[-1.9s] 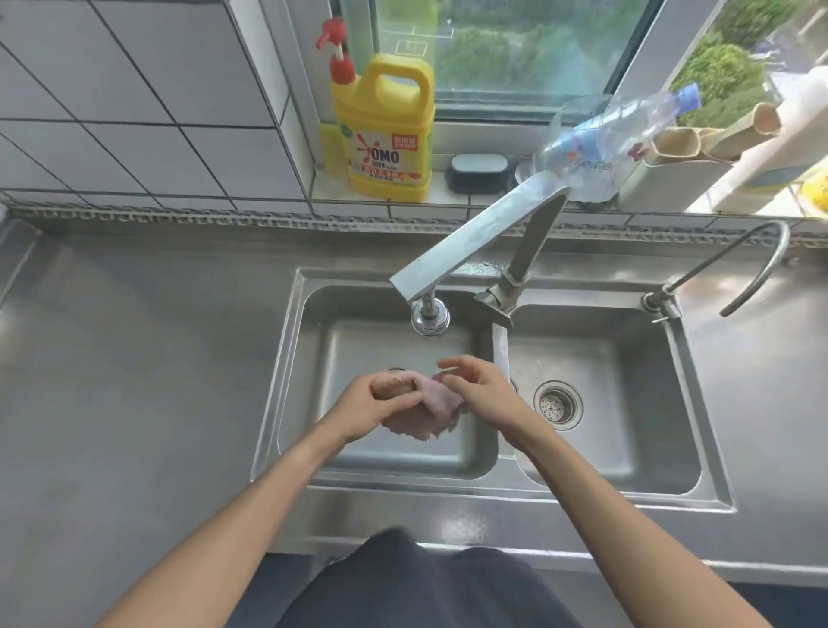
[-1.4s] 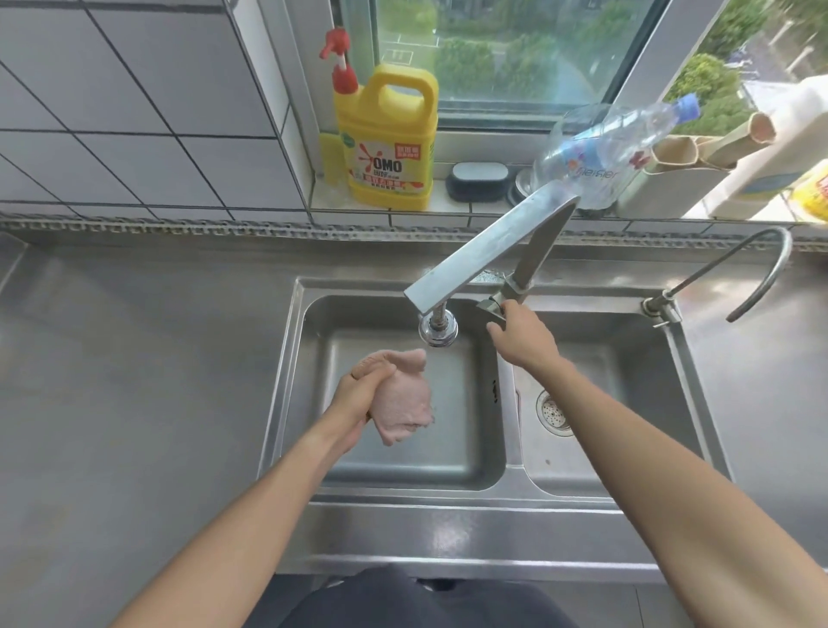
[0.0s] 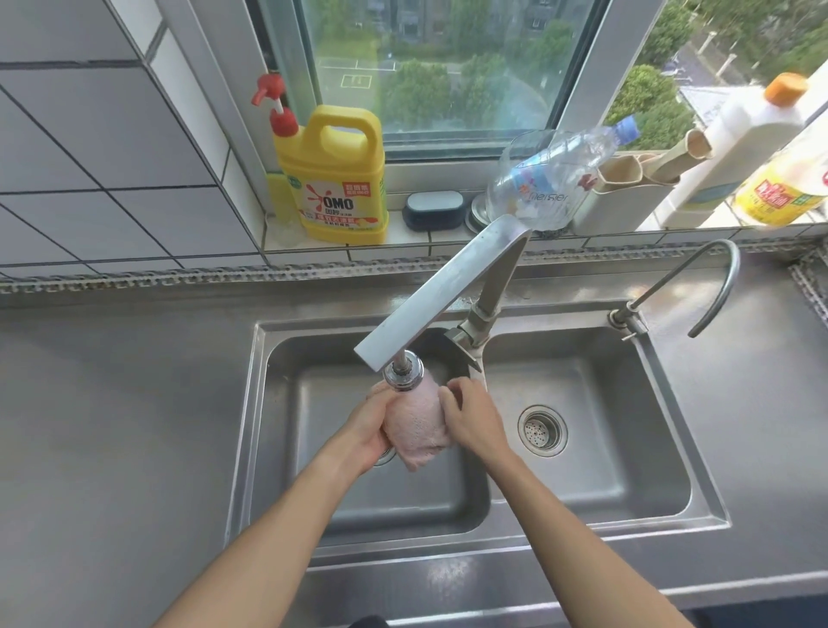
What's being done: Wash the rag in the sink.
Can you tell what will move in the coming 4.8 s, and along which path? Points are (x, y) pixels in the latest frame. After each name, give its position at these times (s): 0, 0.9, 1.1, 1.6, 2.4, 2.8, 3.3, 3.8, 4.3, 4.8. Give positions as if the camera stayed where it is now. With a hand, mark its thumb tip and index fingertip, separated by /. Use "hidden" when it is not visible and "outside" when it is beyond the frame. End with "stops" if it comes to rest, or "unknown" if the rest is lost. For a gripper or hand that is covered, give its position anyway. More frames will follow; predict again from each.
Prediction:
pink and green rag: (417, 422) (416, 423) (431, 416) (430, 408) (438, 396) (412, 415) (407, 430) (411, 434) (410, 427) (410, 422)
left hand: (415, 391)/(425, 377) (385, 400)/(403, 409) (396, 396)/(416, 405) (404, 383)/(411, 391) (411, 383)/(421, 389) (413, 365)/(420, 383) (406, 375)/(397, 380) (407, 373)/(406, 386) (406, 370)/(403, 388) (420, 377)/(412, 393)
right hand: (445, 388)/(446, 396) (432, 380)/(429, 394) (450, 377)/(444, 383) (447, 375)/(447, 382) (460, 359)/(452, 357) (407, 361)/(411, 369) (400, 384)/(394, 390) (401, 377)/(401, 392) (406, 364)/(408, 385) (422, 366)/(419, 388)

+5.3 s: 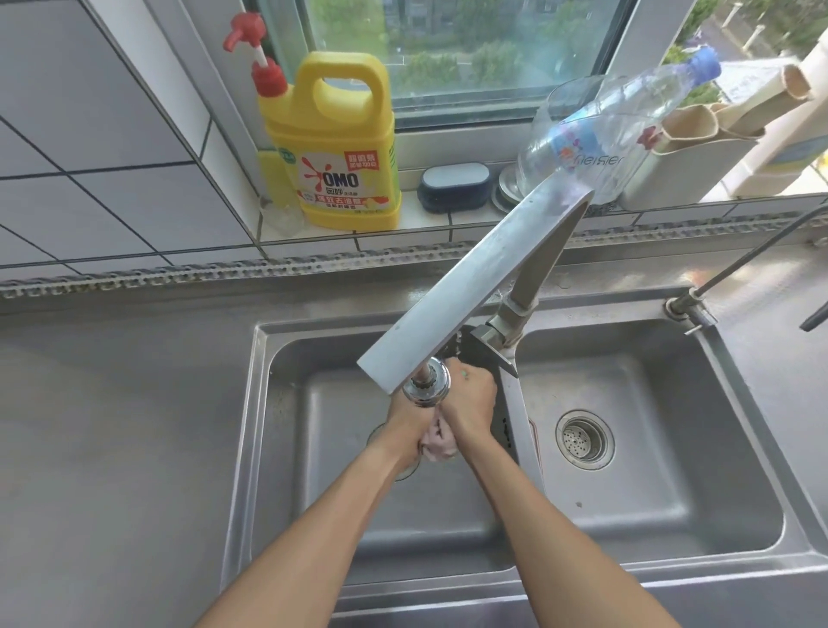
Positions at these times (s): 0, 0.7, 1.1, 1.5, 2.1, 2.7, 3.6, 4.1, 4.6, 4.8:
pink and green rag: (437, 438) (418, 447) (415, 447) (409, 448) (447, 443) (407, 430) (410, 428) (420, 429) (430, 430) (415, 436)
left hand: (443, 397)/(430, 406) (430, 373)/(421, 389) (425, 368)/(413, 383) (416, 382)/(408, 399) (416, 395)/(436, 395) (400, 377)/(408, 376) (418, 377)/(417, 387) unknown
right hand: (452, 366)/(457, 389) (425, 404)/(432, 422) (421, 410)/(428, 425) (412, 408)/(423, 418) (412, 383)/(414, 395) (422, 380)/(393, 400) (403, 390)/(415, 379) unknown

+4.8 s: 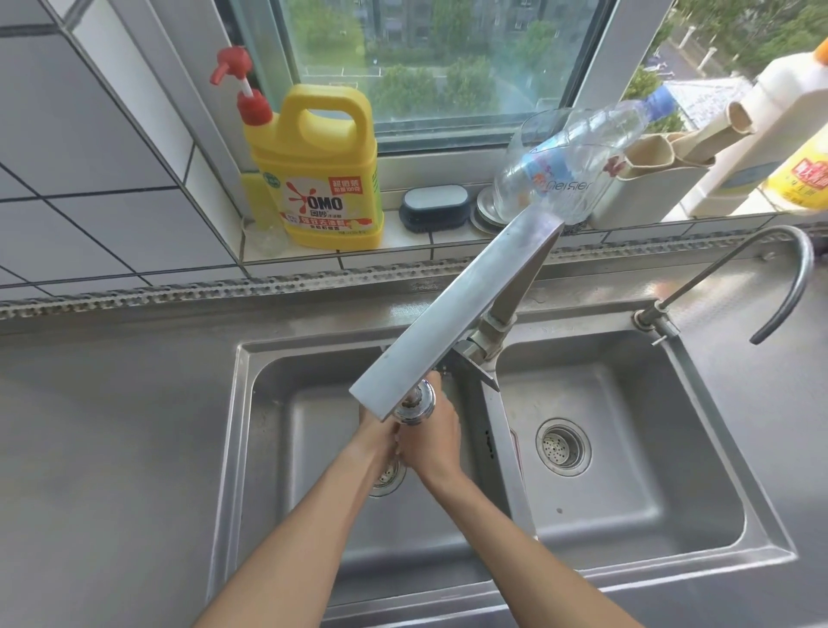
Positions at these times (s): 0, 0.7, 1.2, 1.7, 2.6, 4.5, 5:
pink and green rag: (400, 452) (413, 446) (396, 443) (425, 450) (400, 447) hidden hidden
left hand: (405, 376)/(402, 387) (427, 389)/(413, 394) (415, 377)/(401, 387) (395, 442)/(403, 408) (383, 403)/(386, 414) unknown
right hand: (400, 406)/(415, 397) (414, 374)/(429, 378) (401, 415)/(413, 398) (405, 407)/(398, 419) (425, 393)/(428, 409) unknown

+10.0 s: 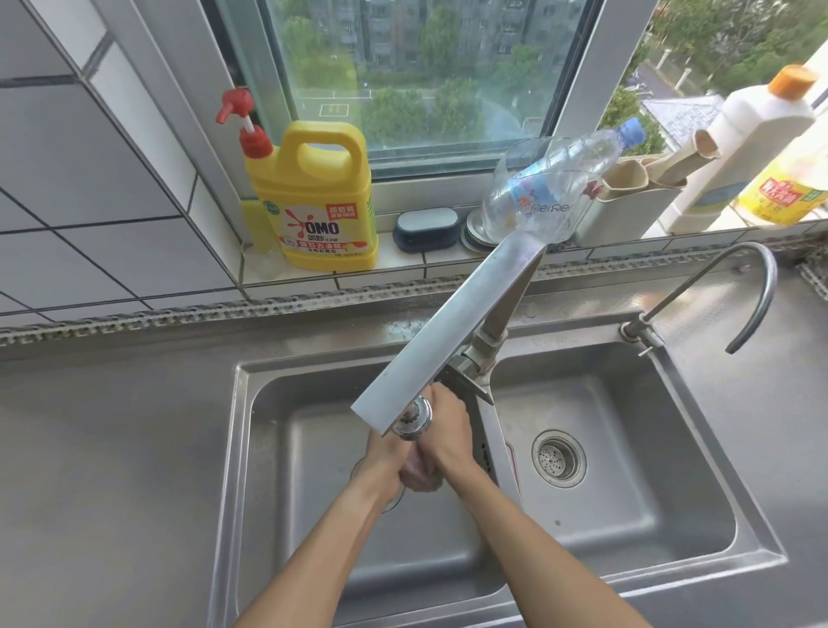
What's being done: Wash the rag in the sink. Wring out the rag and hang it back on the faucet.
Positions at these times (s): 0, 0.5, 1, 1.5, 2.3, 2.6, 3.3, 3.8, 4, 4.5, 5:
pink and green rag: (419, 469) (416, 456) (390, 462) (400, 459) (416, 453) (415, 460) (413, 480) (361, 502) (355, 515) (352, 522) (337, 526)
left hand: (425, 404)/(419, 411) (397, 408)/(409, 412) (389, 406)/(414, 415) (398, 418)/(391, 423) (406, 419)/(403, 423) (400, 406)/(402, 426) (423, 433)/(420, 444) (360, 448)/(366, 462) (354, 457)/(361, 469) (338, 461)/(362, 472) (344, 492)/(351, 488)
right hand: (412, 389)/(416, 411) (406, 411)/(416, 423) (414, 405)/(385, 417) (391, 431)/(398, 452) (440, 395)/(430, 415) (393, 429)/(396, 426) (428, 414)/(430, 439) (472, 397)/(487, 384) (483, 389)/(489, 394) (482, 412)/(512, 412) (379, 465)/(340, 495)

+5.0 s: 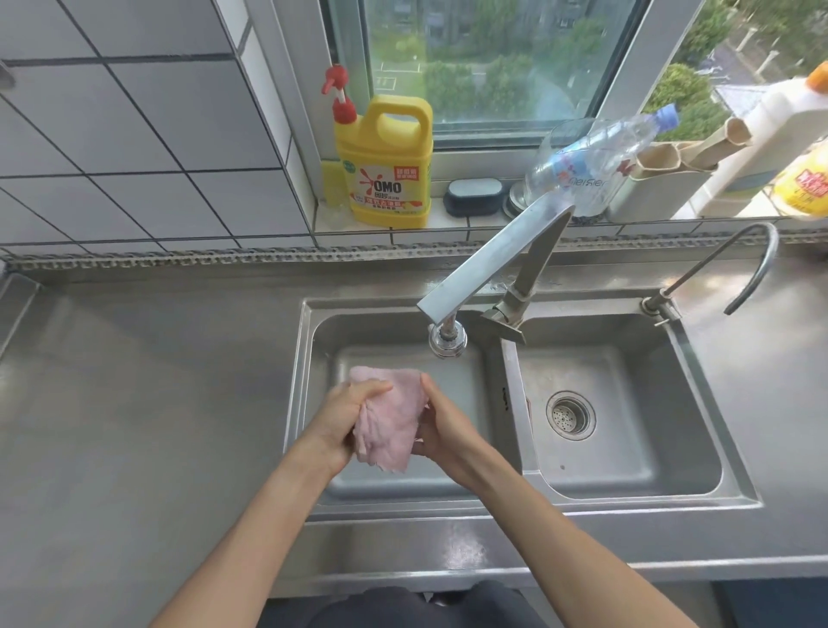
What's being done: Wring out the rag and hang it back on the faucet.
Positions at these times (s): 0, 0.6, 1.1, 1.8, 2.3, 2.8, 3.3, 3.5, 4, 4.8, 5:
pink and green rag: (387, 414) (393, 403) (378, 412) (382, 400) (386, 390) (350, 385) (373, 415) (374, 412) (376, 404) (381, 387) (382, 384)
left hand: (395, 387)/(400, 388) (366, 350)/(389, 369) (390, 346)/(380, 355) (372, 374)/(382, 379) (365, 320)/(381, 339) (326, 296)/(374, 310) (384, 342)/(369, 375) (363, 370)/(370, 389) (360, 357)/(375, 371) (362, 368)/(374, 362) (356, 364)/(377, 357)
right hand: (422, 376)/(388, 397) (370, 403)/(364, 401) (360, 446)/(376, 435) (410, 415)/(397, 399) (372, 383)/(371, 401) (333, 403)/(349, 412) (382, 423)/(380, 422) (390, 428)/(384, 420) (378, 414)/(382, 416) (400, 380)/(385, 410) (398, 385)/(383, 398)

